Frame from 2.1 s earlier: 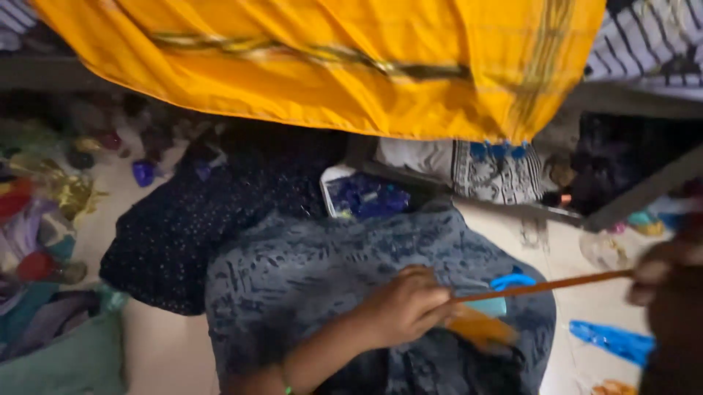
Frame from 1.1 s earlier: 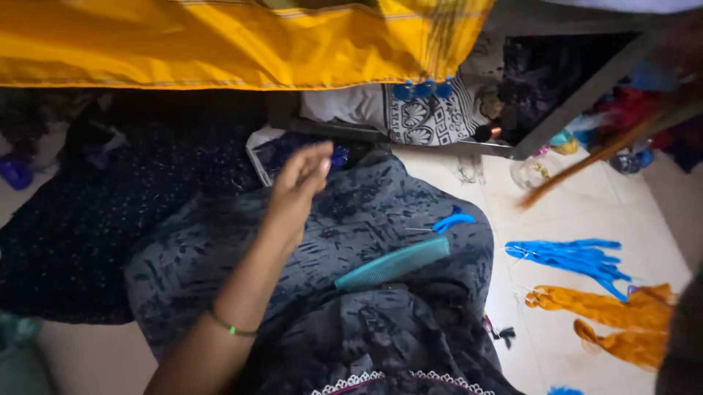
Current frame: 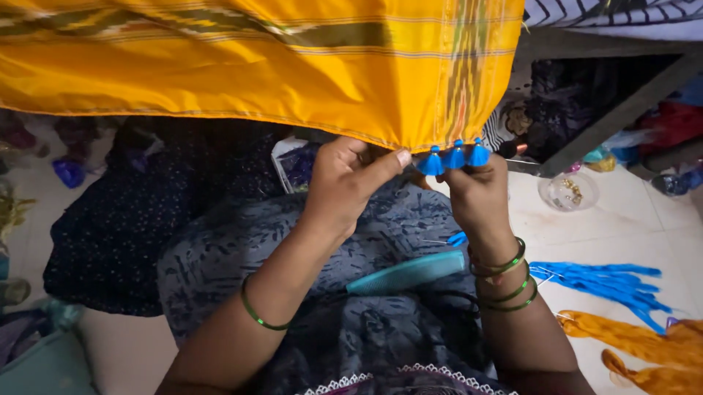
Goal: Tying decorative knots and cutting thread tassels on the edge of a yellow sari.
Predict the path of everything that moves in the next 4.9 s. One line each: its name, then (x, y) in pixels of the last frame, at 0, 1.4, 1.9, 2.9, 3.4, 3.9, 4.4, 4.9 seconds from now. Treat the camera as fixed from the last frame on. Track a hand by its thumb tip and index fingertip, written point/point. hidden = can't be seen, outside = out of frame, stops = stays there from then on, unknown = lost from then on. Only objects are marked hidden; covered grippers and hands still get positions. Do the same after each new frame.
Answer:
yellow sari: (280, 64) (260, 41) (243, 33) (271, 39) (270, 45) (258, 45) (255, 41) (296, 77)
orange thread bundle: (422, 181) (392, 192) (400, 171) (462, 111) (499, 87) (451, 234) (374, 195) (376, 162)
left hand: (403, 160)/(405, 150) (400, 144)/(411, 164) (402, 147)/(423, 161) (408, 131)/(425, 143) (404, 129)/(421, 145) (384, 151)/(394, 136) (381, 151)/(398, 151) (381, 124)/(388, 123)
right hand: (445, 168)/(438, 168) (411, 155)/(414, 150) (436, 134)/(445, 137) (574, 284)/(577, 282) unknown

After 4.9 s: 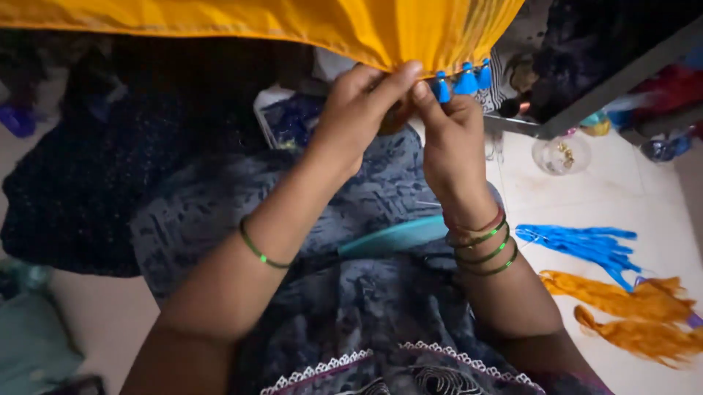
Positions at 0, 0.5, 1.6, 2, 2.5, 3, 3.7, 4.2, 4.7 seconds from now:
yellow sari: (302, 20) (282, 16) outside outside outside outside outside outside outside
orange thread bundle: (395, 118) (399, 120) (407, 131) (406, 144) (410, 112) (408, 112) (424, 142) (425, 129) (413, 128)
teal comb: (395, 237) (405, 252) (535, 159) (550, 120) (518, 124) (387, 247) stops
left hand: (406, 74)/(410, 73) (423, 83)/(430, 79) (425, 90)/(427, 96) (422, 94)/(425, 95) (424, 87)/(424, 97) (407, 124)/(418, 131) (429, 123)/(438, 130) (423, 117)/(430, 114) (412, 116)/(419, 113)
right hand: (419, 91)/(408, 90) (417, 256)/(417, 250) (510, 156)/(483, 134) (496, 142)/(486, 122) (497, 133)/(477, 112) (443, 159)/(441, 134) (430, 147)/(421, 139) unknown

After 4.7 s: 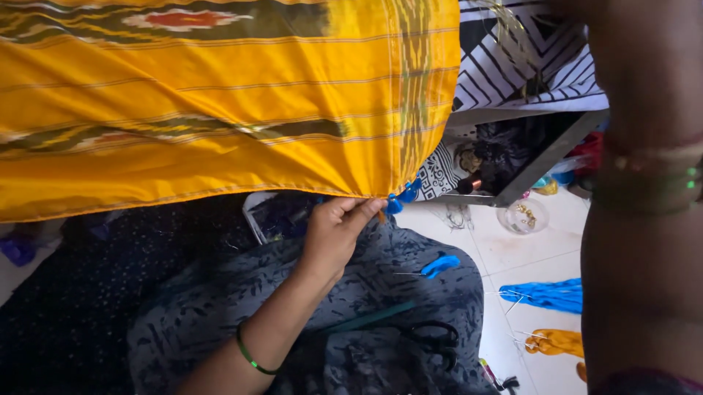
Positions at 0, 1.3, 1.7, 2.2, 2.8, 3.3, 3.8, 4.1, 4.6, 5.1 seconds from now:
yellow sari: (231, 101) (243, 106) (250, 121) (253, 126) (248, 132) (228, 102) (224, 123) (229, 131) (253, 124) (240, 118)
orange thread bundle: (381, 215) (394, 218) (390, 229) (388, 231) (382, 250) (367, 229) (352, 209) (354, 212) (360, 240) hidden
thin gold thread: hidden (341, 238) (373, 245) (407, 245) hidden hidden (268, 139) (287, 133) (379, 217) hidden
left hand: (379, 205)/(385, 202) (387, 217)/(400, 221) (378, 212)/(389, 215) (370, 208)/(384, 212) (384, 235)/(390, 234) (372, 230)/(376, 235) (346, 220)/(347, 215) (351, 222)/(346, 209) (363, 223)/(366, 214) (359, 219)/(356, 215)
right hand: (573, 15)/(563, 36) (395, 264)/(381, 234) (402, 274)/(397, 227) (505, 312)/(493, 287) (553, 233)/(532, 123) (325, 235)/(263, 212) (318, 203)/(253, 186) (333, 203)/(275, 165) (395, 227)/(390, 214) (355, 200)/(348, 185)

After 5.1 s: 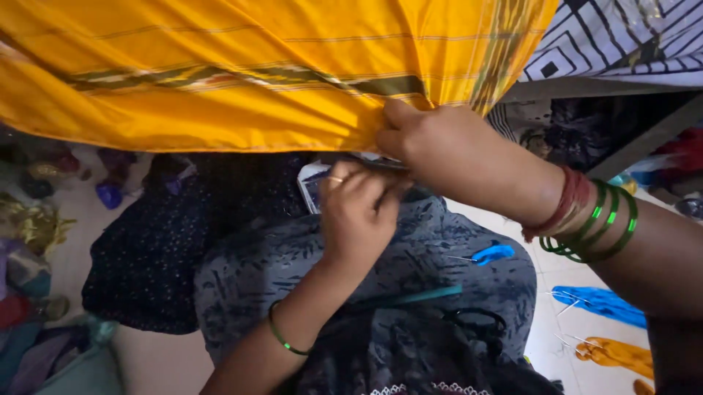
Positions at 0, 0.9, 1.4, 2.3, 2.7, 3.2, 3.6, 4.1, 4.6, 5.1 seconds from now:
yellow sari: (297, 75) (285, 74) (282, 72) (293, 73) (306, 70) (305, 72) (308, 76) (310, 74) (297, 64) (298, 70)
orange thread bundle: hidden hidden (399, 181) (422, 179) (431, 178) (412, 193) (417, 190) (432, 178) (434, 183) (419, 183)
thin gold thread: hidden hidden hidden hidden (433, 176) (416, 173) (419, 173) (428, 188) (423, 180) (417, 173)
left hand: (407, 187)/(405, 181) (409, 197)/(406, 192) (409, 185)/(407, 180) (404, 183)/(411, 173) (428, 187)/(422, 178) (403, 172)/(400, 173) (409, 173)/(406, 174) (432, 195)/(430, 189) (442, 199)/(443, 189) (426, 190)/(422, 192)
right hand: (405, 166)/(400, 149) (425, 200)/(406, 188) (418, 163)/(416, 152) (414, 178)/(412, 167) (450, 177)/(448, 175) (434, 177)/(430, 182) (437, 177)/(434, 184) (441, 177)/(444, 177) (473, 203)/(456, 186) (448, 201)/(431, 180)

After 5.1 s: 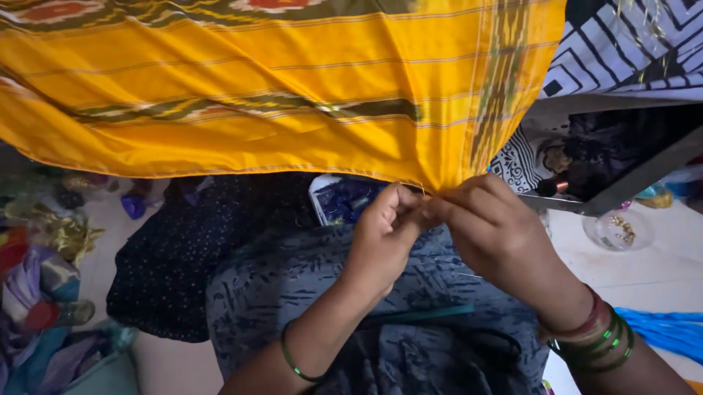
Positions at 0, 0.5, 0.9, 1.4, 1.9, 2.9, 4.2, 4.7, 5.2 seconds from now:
yellow sari: (302, 90) (302, 90) (314, 102) (321, 101) (312, 103) (315, 110) (316, 115) (308, 113) (314, 111)
orange thread bundle: (426, 200) (434, 200) (438, 210) (448, 209) (439, 212) (428, 215) stops
thin gold thread: (422, 191) (436, 201) (437, 205) (443, 202) (440, 206) (445, 199) (427, 197) (438, 200) (430, 200)
left hand: (433, 208)/(428, 209) (432, 213)/(432, 211) (441, 231)/(437, 224) (426, 208)/(446, 184) (419, 199)/(431, 174) (404, 210)/(414, 197) (412, 183)/(406, 186) (415, 189)/(411, 189) (442, 202)/(439, 197)
right hand: (453, 221)/(433, 201) (455, 219)/(451, 199) (462, 185)/(467, 177) (455, 219)/(453, 215) (459, 223)/(453, 219) (463, 207)/(464, 205) (456, 204)/(463, 208) (457, 207)/(459, 207) (473, 189)/(469, 183)

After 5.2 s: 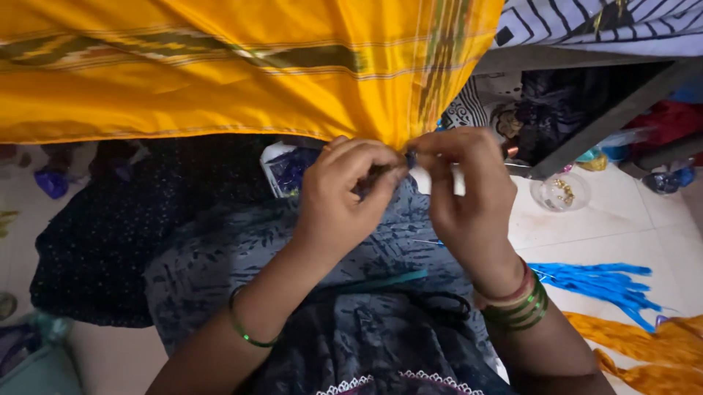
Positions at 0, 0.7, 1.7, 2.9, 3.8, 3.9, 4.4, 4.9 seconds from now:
yellow sari: (253, 66) (250, 73) (252, 60) (276, 65) (245, 72) (250, 70) (256, 60) (267, 67)
orange thread bundle: (382, 180) (382, 180) (382, 180) (374, 186) (341, 189) (353, 179) (370, 164) (347, 187)
black-handled scissors: (431, 305) (431, 305) hidden (477, 334) (471, 229) (499, 219) (457, 169) (459, 204)
thin gold thread: (388, 170) (375, 171) (382, 170) (380, 132) hidden hidden hidden hidden
left hand: (399, 169)/(395, 163) (379, 170)/(370, 164) (357, 151)/(350, 156) (365, 141)/(361, 142) (365, 132)/(366, 121) (379, 133)/(384, 135) (373, 149)/(382, 151) (354, 165)/(364, 166)
right hand: (429, 153)/(425, 146) (396, 167)/(387, 155) (417, 170)/(425, 173) (497, 368)/(495, 357) (494, 280)/(518, 264) (512, 276)/(540, 257) (480, 224)/(510, 185) (492, 254)/(506, 233)

